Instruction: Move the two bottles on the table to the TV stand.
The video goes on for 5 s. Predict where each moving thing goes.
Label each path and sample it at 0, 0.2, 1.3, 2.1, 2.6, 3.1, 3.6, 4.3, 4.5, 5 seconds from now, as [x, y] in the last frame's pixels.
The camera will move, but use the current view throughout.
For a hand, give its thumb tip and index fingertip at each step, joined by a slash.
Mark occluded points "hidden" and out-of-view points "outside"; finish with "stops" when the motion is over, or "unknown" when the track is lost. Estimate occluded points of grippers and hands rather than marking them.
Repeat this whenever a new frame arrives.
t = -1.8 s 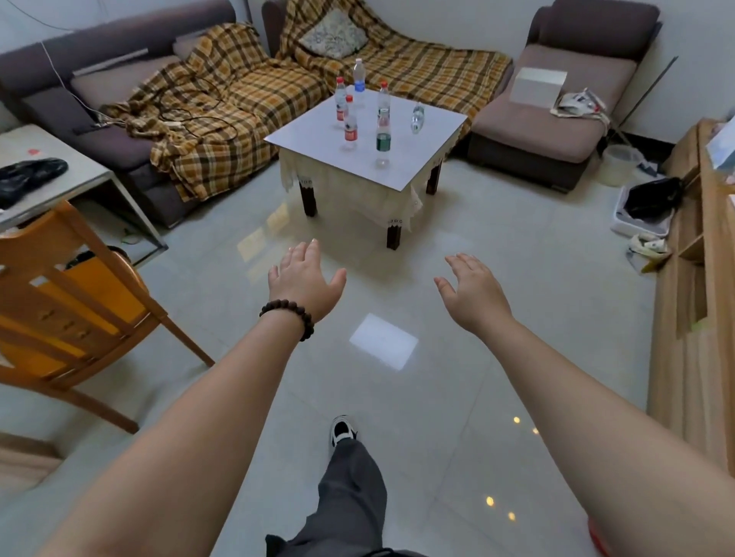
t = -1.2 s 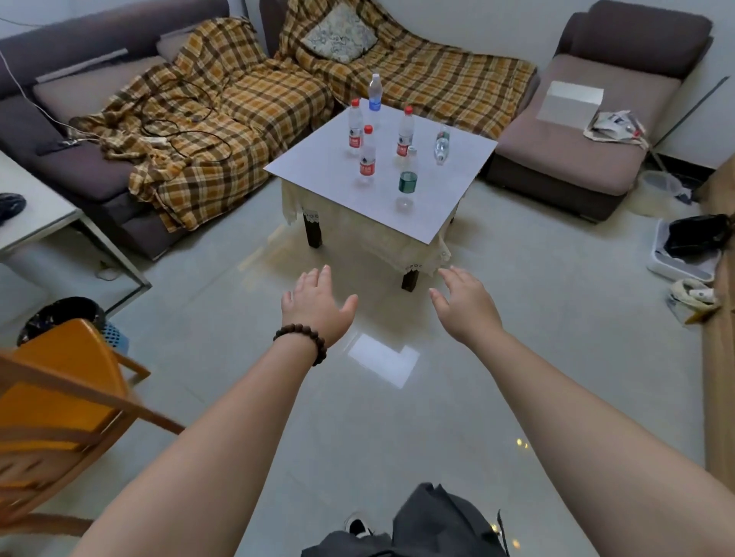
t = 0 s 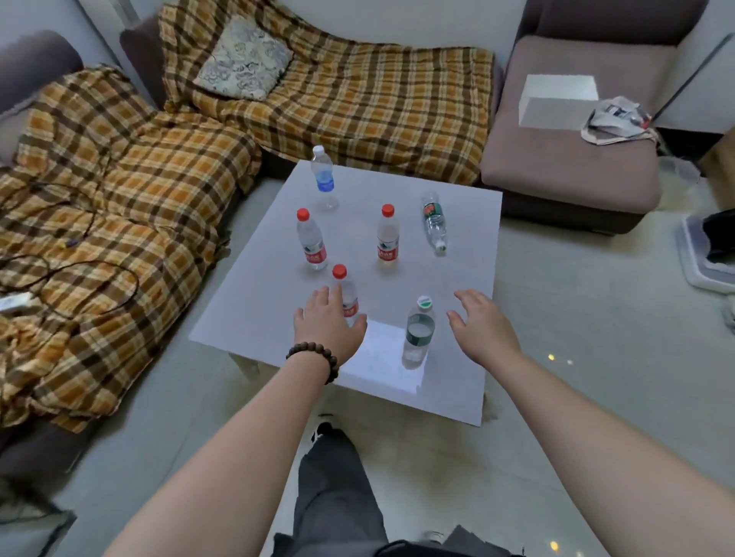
red-capped water bottle: [346, 295] [346, 295] [345, 293] [463, 288] outside outside outside outside outside outside
green-label water bottle: [419, 333] [419, 333] [415, 324] [528, 363] outside outside outside outside outside outside
left hand: [360, 310]/[335, 280] [349, 276]/[337, 254] [351, 290]/[349, 272] [469, 296]/[477, 272] outside outside outside outside outside outside
right hand: [453, 310]/[459, 291] [437, 289]/[449, 276] [413, 297]/[424, 290] [546, 344]/[562, 351] outside outside outside outside outside outside

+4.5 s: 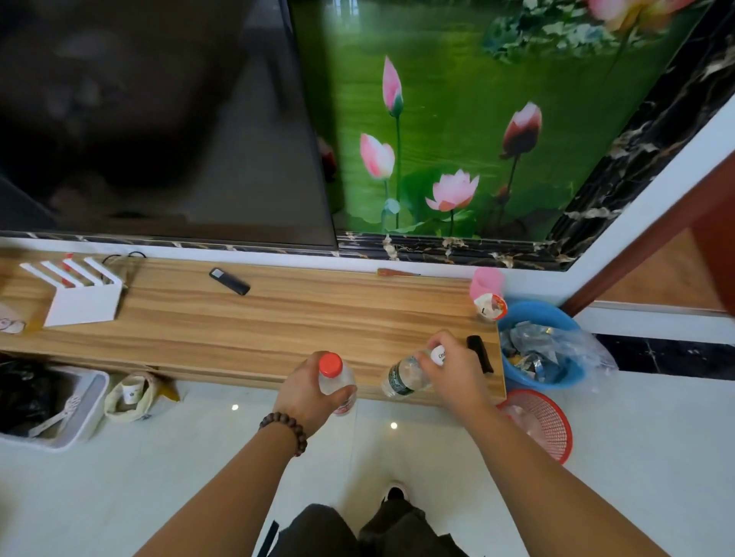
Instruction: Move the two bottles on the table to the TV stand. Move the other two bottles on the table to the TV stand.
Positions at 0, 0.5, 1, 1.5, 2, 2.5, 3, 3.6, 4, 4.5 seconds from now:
red-capped water bottle: [338, 382] [344, 320] [342, 290] [341, 283] [327, 272] [325, 268] [325, 274] stops
green-label water bottle: [410, 374] [388, 309] [378, 293] [380, 287] [352, 277] [346, 270] stops
left hand: [353, 385]/[334, 357] [354, 326]/[344, 307] [353, 283]/[338, 275] [353, 295]/[337, 283] [338, 288]/[324, 275] [338, 287]/[319, 269] [331, 294]/[308, 281] [273, 324]/[255, 308] [181, 383]/[148, 374] outside
right hand: [416, 351]/[426, 350] [391, 295]/[398, 293] [369, 278]/[376, 265] [365, 296]/[386, 274] [339, 287]/[357, 269] [332, 282]/[353, 263] [340, 290]/[366, 272] [330, 304]/[343, 281] [272, 334]/[279, 305] outside/[106, 524]

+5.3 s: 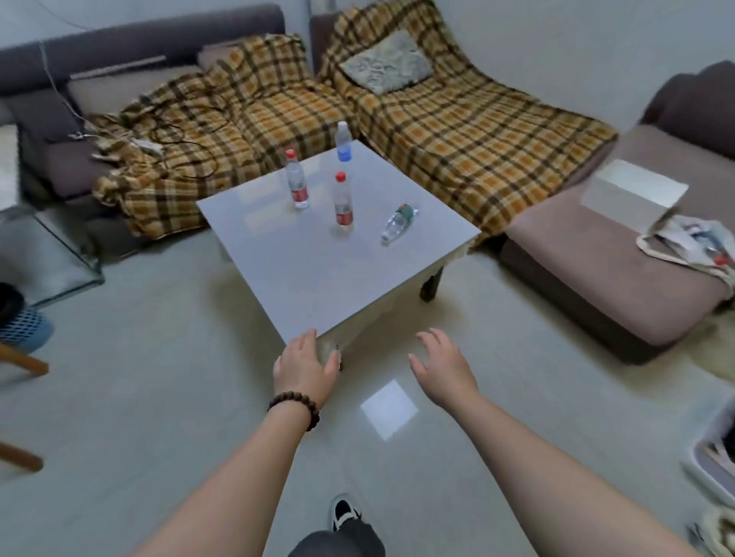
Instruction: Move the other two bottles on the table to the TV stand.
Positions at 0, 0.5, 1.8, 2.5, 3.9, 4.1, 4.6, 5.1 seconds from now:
red-capped water bottle: [342, 202] [342, 202] [344, 194] [395, 152] outside outside outside hidden
green-label water bottle: [400, 223] [400, 223] [398, 219] [446, 163] outside outside outside hidden
left hand: [333, 348]/[311, 328] [324, 269]/[306, 257] [355, 192]/[339, 189] [406, 151]/[392, 145] outside outside outside unknown
right hand: [412, 351]/[420, 331] [395, 269]/[399, 258] [403, 217]/[389, 213] [435, 160]/[449, 155] outside outside outside unknown

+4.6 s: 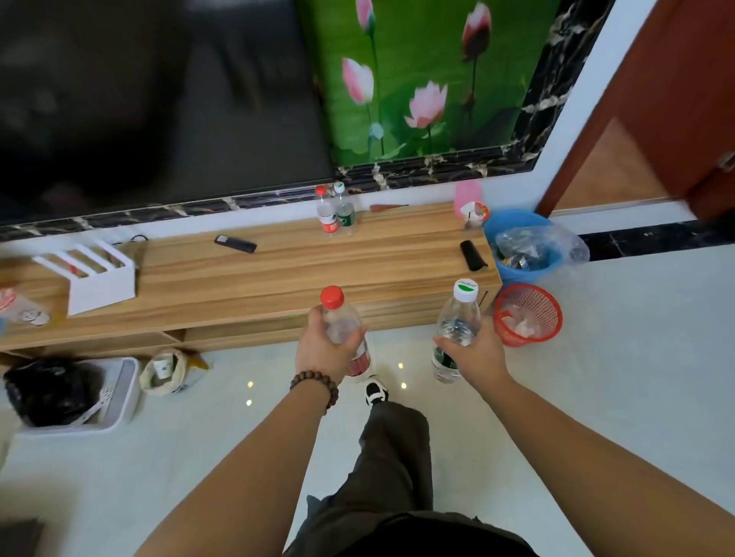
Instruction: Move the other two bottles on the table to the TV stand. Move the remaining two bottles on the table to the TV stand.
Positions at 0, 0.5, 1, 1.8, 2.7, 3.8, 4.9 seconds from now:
red-capped water bottle: [345, 332] [346, 202] [373, 198] [371, 205] stops
green-label water bottle: [456, 332] [432, 208] [424, 195] [399, 205] [385, 202] stops
left hand: [363, 325]/[331, 306] [361, 201]/[337, 195] [384, 201]/[366, 197] [387, 214]/[361, 208] [377, 220]/[358, 218] [362, 207]/[344, 199] [274, 343]/[235, 367]
right hand: [435, 338]/[462, 318] [416, 218]/[439, 204] [415, 205]/[430, 193] [390, 217]/[407, 195] [382, 223]/[392, 208] [401, 194]/[406, 185] [297, 293]/[284, 279]

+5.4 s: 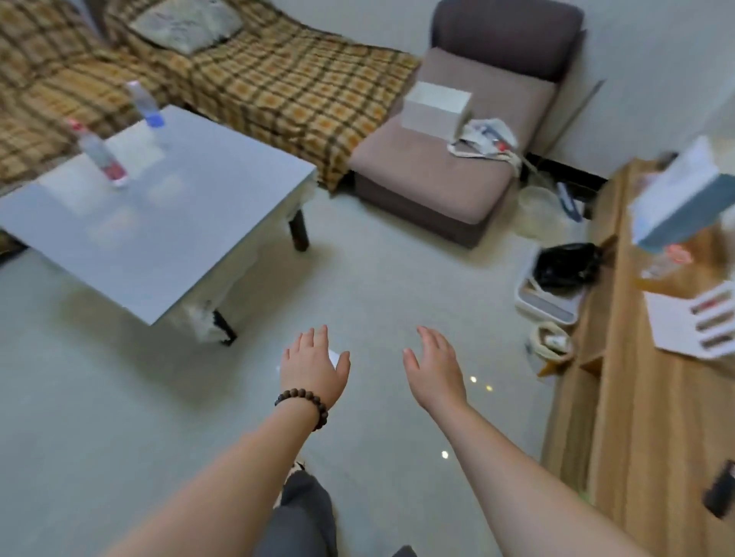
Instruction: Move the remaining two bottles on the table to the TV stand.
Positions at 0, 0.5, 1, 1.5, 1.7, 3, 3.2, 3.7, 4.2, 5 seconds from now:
blue-label water bottle: [147, 108] [147, 108] [147, 108] [147, 108] [147, 108] [147, 108] [147, 108] [147, 108] [148, 112] [113, 124]
left hand: [345, 347]/[321, 322] [204, 268]/[178, 259] [233, 182]/[212, 180] [299, 109]/[280, 108] [305, 97]/[287, 96] [207, 62]/[193, 72] [198, 66]/[186, 76] [168, 91]/[156, 101] [150, 109]/[139, 123] [99, 132]/[93, 142]
right hand: [409, 347]/[421, 326] [257, 245]/[267, 230] [278, 161]/[282, 154] [346, 106]/[349, 104] [350, 96]/[352, 93] [212, 45]/[203, 48] [193, 49]/[183, 52] [160, 74]/[137, 68] [145, 102]/[130, 103] [115, 115]/[94, 116]

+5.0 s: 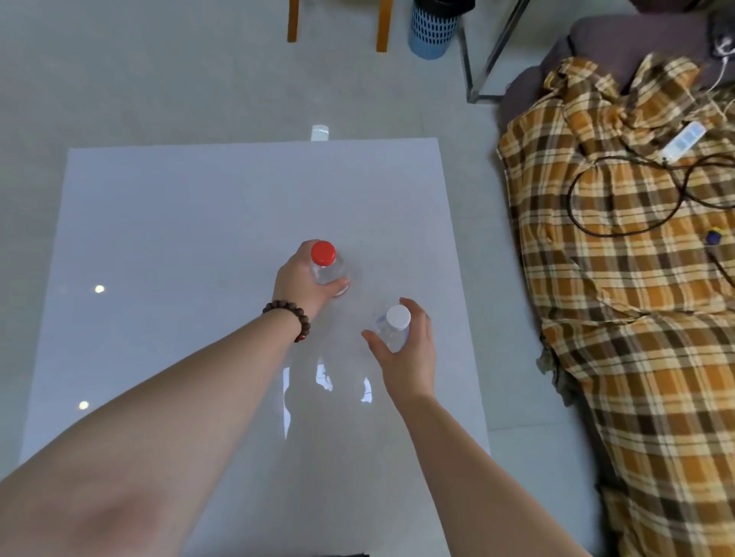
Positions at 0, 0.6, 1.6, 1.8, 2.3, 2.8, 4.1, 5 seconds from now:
red-capped water bottle: [328, 268] [115, 377] outside outside outside outside outside outside
blue-label water bottle: [393, 328] [205, 350] outside outside outside outside outside outside
left hand: [348, 279]/[328, 252] [126, 380]/[81, 365] outside outside outside outside outside outside
right hand: [366, 332]/[397, 299] [152, 381]/[180, 323] outside outside outside outside outside outside

